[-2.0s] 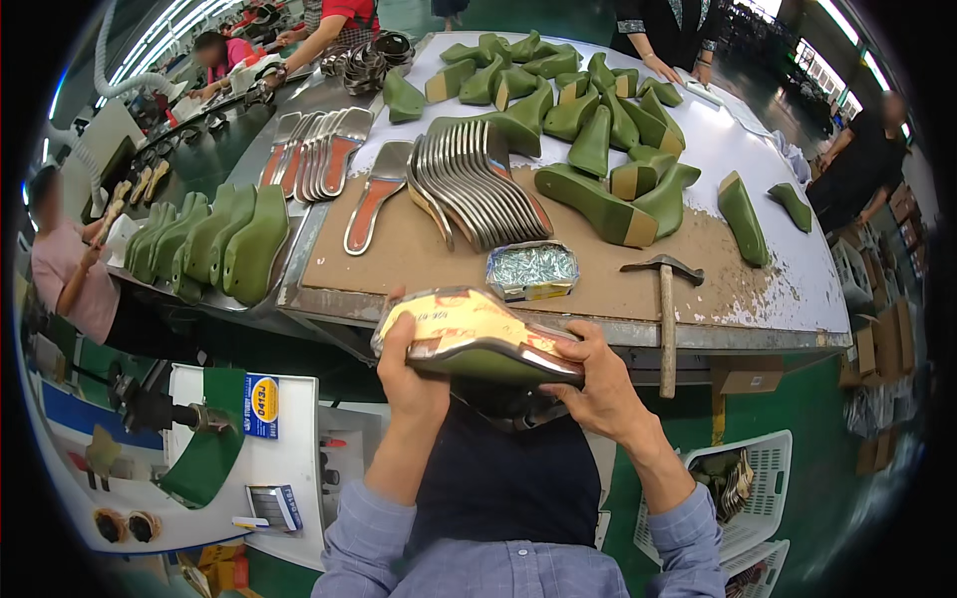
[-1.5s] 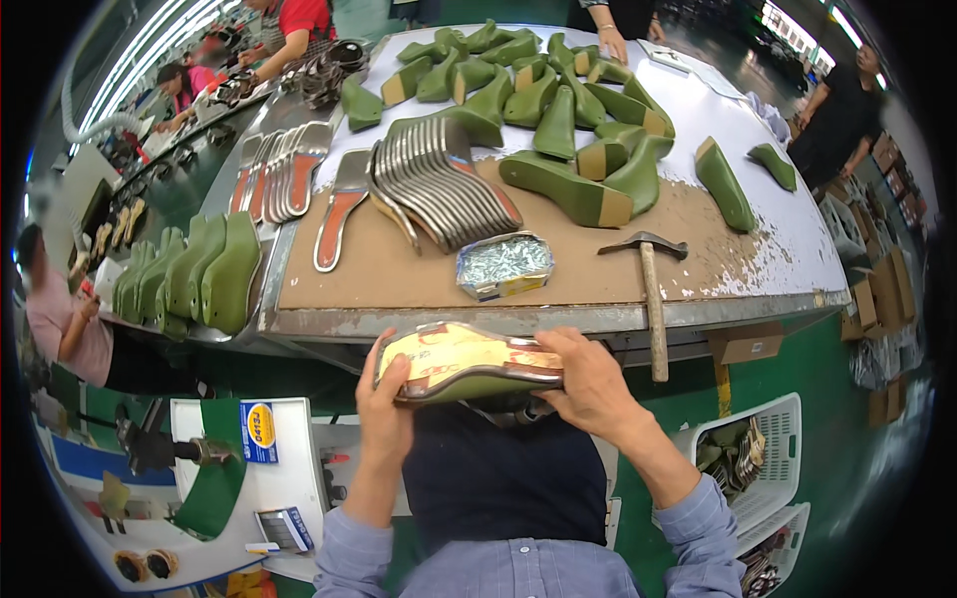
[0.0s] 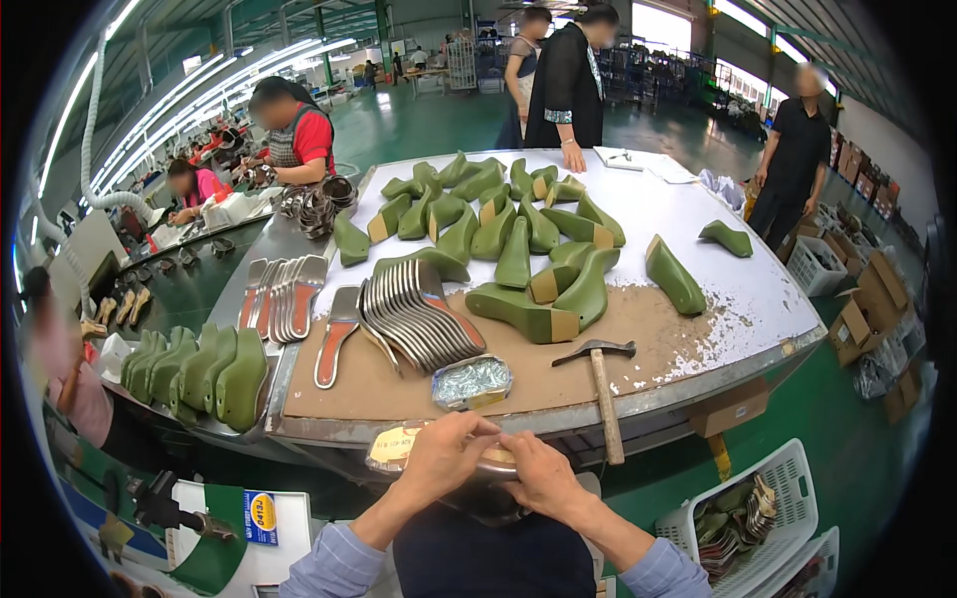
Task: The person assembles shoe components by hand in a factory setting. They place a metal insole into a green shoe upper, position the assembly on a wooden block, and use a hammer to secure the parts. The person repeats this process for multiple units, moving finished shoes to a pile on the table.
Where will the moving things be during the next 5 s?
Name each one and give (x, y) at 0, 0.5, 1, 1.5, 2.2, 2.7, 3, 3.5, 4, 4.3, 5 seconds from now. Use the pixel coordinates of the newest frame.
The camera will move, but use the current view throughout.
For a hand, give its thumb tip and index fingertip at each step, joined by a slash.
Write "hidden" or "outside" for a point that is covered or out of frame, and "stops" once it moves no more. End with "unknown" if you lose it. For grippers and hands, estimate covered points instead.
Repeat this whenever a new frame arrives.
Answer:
wooden-handled hammer: (603, 386) (605, 381) (634, 404) (605, 443) (621, 442) (610, 423) (564, 443) (577, 442) (639, 364) stops
green shoe last with insole: (449, 453) (450, 456) (449, 456) (451, 454) (457, 457) (450, 461) (452, 460) (450, 459) (343, 372) (275, 375) (283, 363)
green shoe last: (522, 312) (522, 312) (522, 312) (522, 312) (522, 312) (522, 312) (522, 312) (522, 312) (522, 312) (522, 312) (527, 288)
left hand: (496, 440)/(492, 431) (511, 444)/(506, 438) (506, 455)/(504, 450) (513, 457)/(507, 450) (494, 475)/(489, 438) (490, 484)/(481, 441) (485, 481)/(479, 444) (487, 479)/(480, 443) (337, 377)/(304, 346) (276, 410)/(259, 417) (436, 369)/(397, 319)
right hand: (500, 481)/(501, 439) (596, 427)/(620, 394) (640, 456)/(646, 420) (618, 500)/(620, 457) (635, 501)/(642, 460) (635, 489)/(641, 441) (596, 501)/(592, 459) (599, 490)/(596, 453) (665, 413)/(668, 384) (652, 414)/(654, 386) (577, 294)/(570, 308)

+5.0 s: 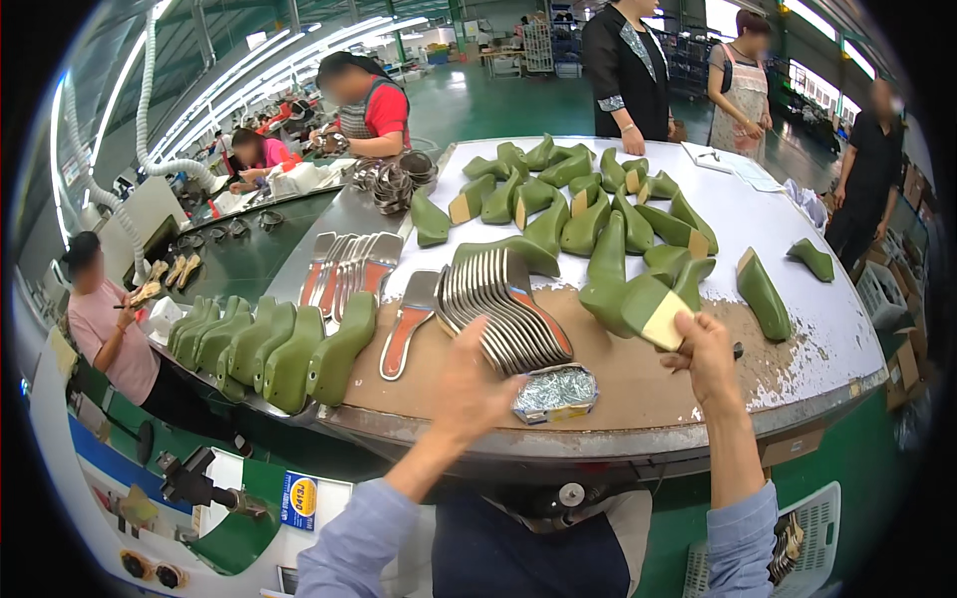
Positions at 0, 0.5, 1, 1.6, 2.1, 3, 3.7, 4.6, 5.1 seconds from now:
wooden-handled hammer: (736, 351) (736, 351) (736, 351) (736, 351) (736, 351) (736, 351) (736, 351) (736, 426) (668, 486)
green shoe last: (628, 296) (683, 350) (681, 419) (563, 420) (527, 476) (526, 490) (543, 494) stops
metal-edged insole: hidden hidden (398, 286) (450, 401) (516, 472) (502, 489) (561, 499) (562, 489) (559, 488)
left hand: (520, 376)/(484, 318) (593, 312)/(580, 306) (417, 322)/(391, 296) (535, 389)/(591, 383) (453, 436)/(458, 408) (562, 362)/(551, 363) (594, 474)/(598, 455) (582, 483)/(583, 478) (591, 492)/(583, 475)
right hand: (681, 311)/(669, 324) (673, 429)/(704, 347) (677, 494)/(672, 440) (601, 492)/(593, 433) (573, 503)/(583, 465) (571, 506)/(573, 472) (603, 469)/(614, 464) (726, 481)/(740, 446) (687, 535)/(687, 506)

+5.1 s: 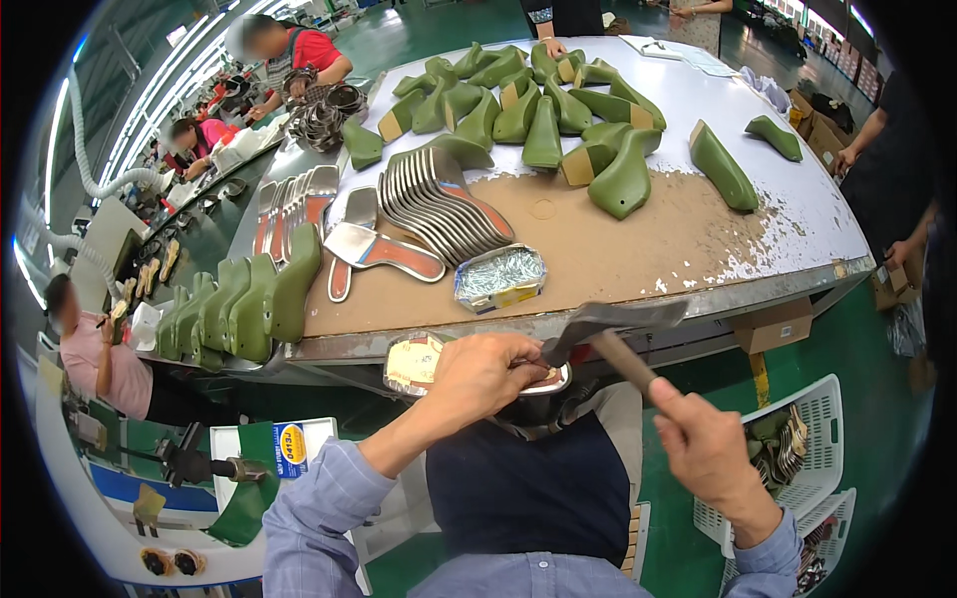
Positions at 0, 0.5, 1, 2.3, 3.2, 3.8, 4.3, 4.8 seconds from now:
wooden-handled hammer: (628, 362) (669, 365) (630, 353) (646, 365) (579, 260) (744, 248) (674, 227) (695, 251)
green shoe last with insole: (293, 283) (293, 283) (293, 283) (293, 283) (312, 247) (321, 226) (290, 262) (284, 298)
green shoe last: (476, 377) (482, 380) (472, 381) (450, 381) (442, 392) (442, 392) (442, 392) (451, 374)
metal-edged insole: (476, 365) (483, 368) (472, 370) (446, 370) (439, 380) (439, 380) (439, 380) (428, 368)
left hand: (548, 379)/(537, 362) (523, 406)/(525, 355) (520, 405)/(516, 355) (522, 371)/(516, 334) (285, 217)/(316, 220) (319, 206)/(315, 192) (312, 286)/(277, 243) (361, 304)/(333, 276)
right hand: (667, 422)/(656, 385) (677, 429)/(693, 377) (654, 421)/(657, 374) (656, 414)/(659, 377) (555, 376)/(587, 276) (650, 413)/(750, 272) (694, 272)/(686, 243) (532, 400)/(531, 346)

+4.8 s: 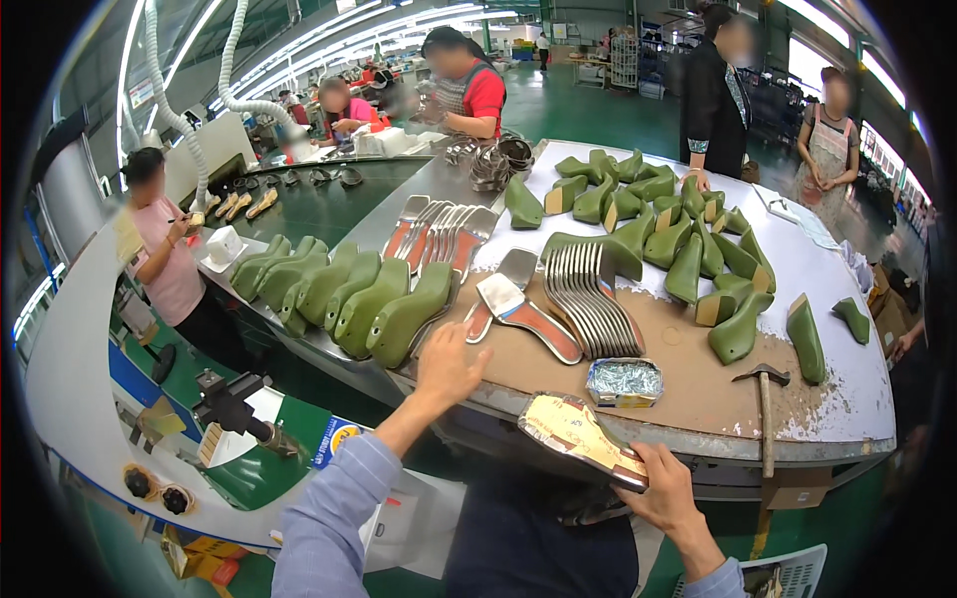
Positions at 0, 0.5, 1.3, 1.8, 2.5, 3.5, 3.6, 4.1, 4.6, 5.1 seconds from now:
green shoe last: (583, 448) (612, 321) (445, 320) stops
green shoe last: (739, 327) (739, 327) (739, 327) (739, 327) (728, 331) (635, 384) (607, 441) (587, 454) stops
metal-edged insole: (470, 241) (470, 241) (470, 241) (456, 227) (410, 165) (658, 347) (621, 417) (602, 435) stops
metal-edged insole: (529, 317) (534, 270) (523, 263) hidden hidden hidden hidden hidden hidden hidden
left hand: (488, 353)/(470, 316) (474, 289)/(490, 294) (536, 293)/(528, 281) (445, 258)/(443, 250) (420, 187)/(401, 184) (552, 303)/(600, 281) (537, 357)/(535, 334) (618, 376)/(618, 360) (616, 362)/(615, 355) (633, 365)/(623, 362)
right hand: (614, 489)/(635, 445) (650, 381)/(598, 374) (691, 402)/(690, 390) (679, 426)/(684, 416) (716, 340)/(740, 301) (634, 458)/(671, 396) (628, 483)/(656, 441) (617, 488)/(637, 452) stops

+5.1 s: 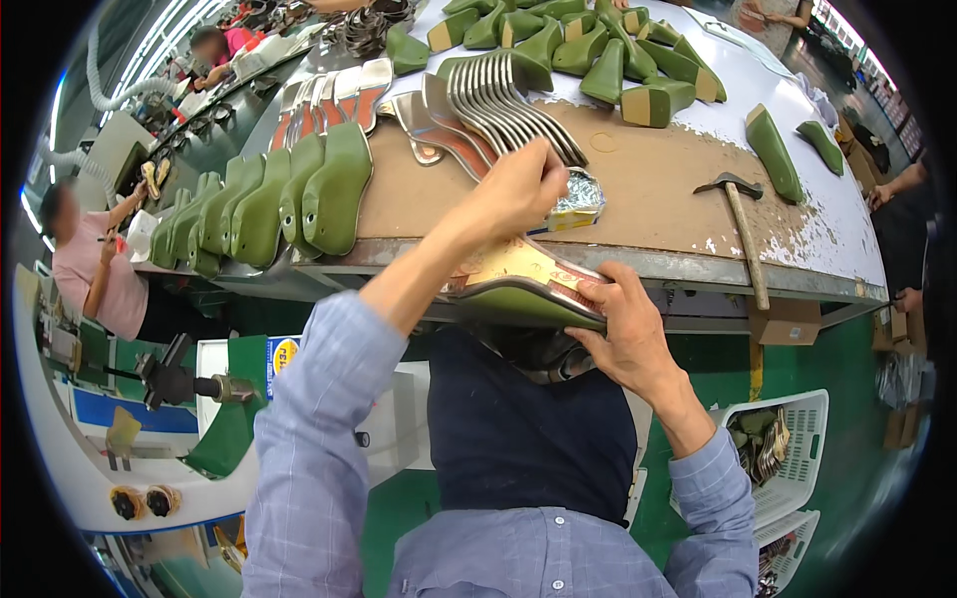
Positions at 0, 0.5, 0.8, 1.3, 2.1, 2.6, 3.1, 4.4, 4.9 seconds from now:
wooden-handled hammer: (743, 229) (743, 229) (743, 229) (743, 229) (739, 285) (682, 297) (736, 323) (716, 276) (724, 222)
green shoe last: (523, 299) (520, 297) (516, 299) (529, 298) (526, 300) (523, 299) (529, 301) (510, 306) (347, 185)
metal-edged insole: (523, 272) (529, 269) (531, 271) (562, 273) (563, 277) (556, 281) (580, 281) (524, 292) hidden
left hand: (562, 177)/(550, 176) (552, 190)/(546, 182) (563, 201)/(548, 195) (585, 262)/(583, 256) (589, 288)/(587, 283) (590, 300)/(582, 282) (565, 322)/(567, 271) (564, 331)/(559, 273) (349, 229)/(318, 218)
right hand: (575, 333)/(586, 284) (574, 333)/(583, 285) (574, 336)/(583, 286) (711, 254)/(734, 228) (738, 361)/(756, 316) (710, 377)/(723, 327) (727, 393)/(758, 346) (731, 333)/(746, 291) (699, 242)/(699, 227)

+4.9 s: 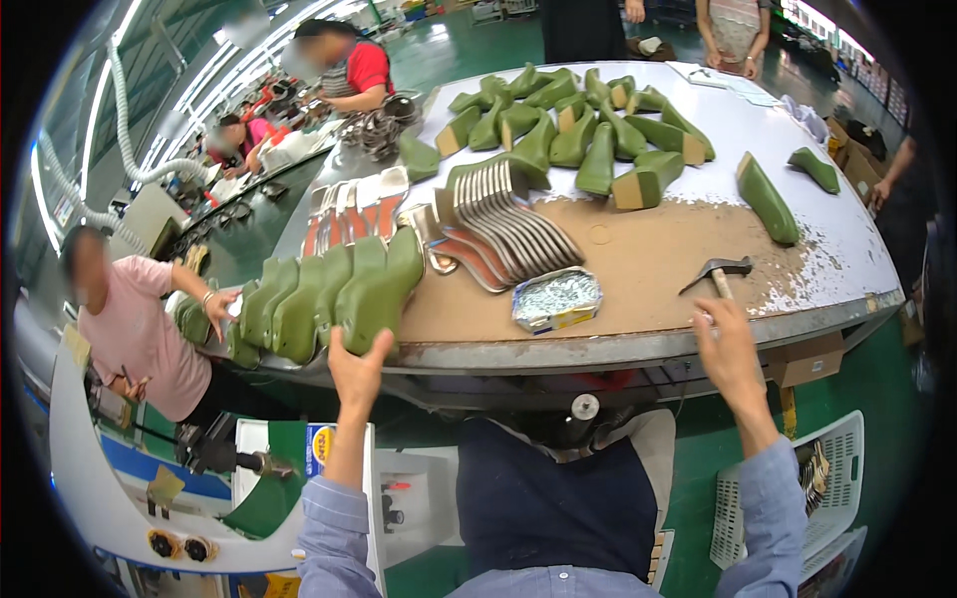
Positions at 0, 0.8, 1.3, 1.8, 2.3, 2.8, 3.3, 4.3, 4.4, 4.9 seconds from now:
wooden-handled hammer: (724, 292) (736, 308) (736, 308) (736, 308) (736, 308) (736, 308) (736, 308) (734, 302) (735, 299) (742, 383)
green shoe last: (381, 292) (421, 287) stops
green shoe last: (646, 181) (646, 181) (669, 180) (622, 230) (527, 374) (534, 385) stops
metal-edged insole: hidden (618, 149) (797, 266) (748, 193) (522, 349) (519, 386) (531, 391) stops
left hand: (384, 333)/(357, 322) (507, 253)/(495, 227) (664, 213)/(647, 194) (574, 224)/(587, 239) (429, 327)/(466, 333) (428, 350)/(451, 348) (566, 296)/(565, 289) (588, 403)/(590, 397) (584, 402)/(588, 395) (590, 410)/(595, 400)
right hand: (699, 317)/(699, 303) (640, 211)/(630, 211) (816, 331)/(785, 309) (752, 290)/(757, 252) (623, 403)/(591, 350) (595, 413)/(575, 371) (591, 418)/(582, 366) (743, 347)/(747, 309) (747, 348)/(747, 313) (728, 456)/(746, 408)

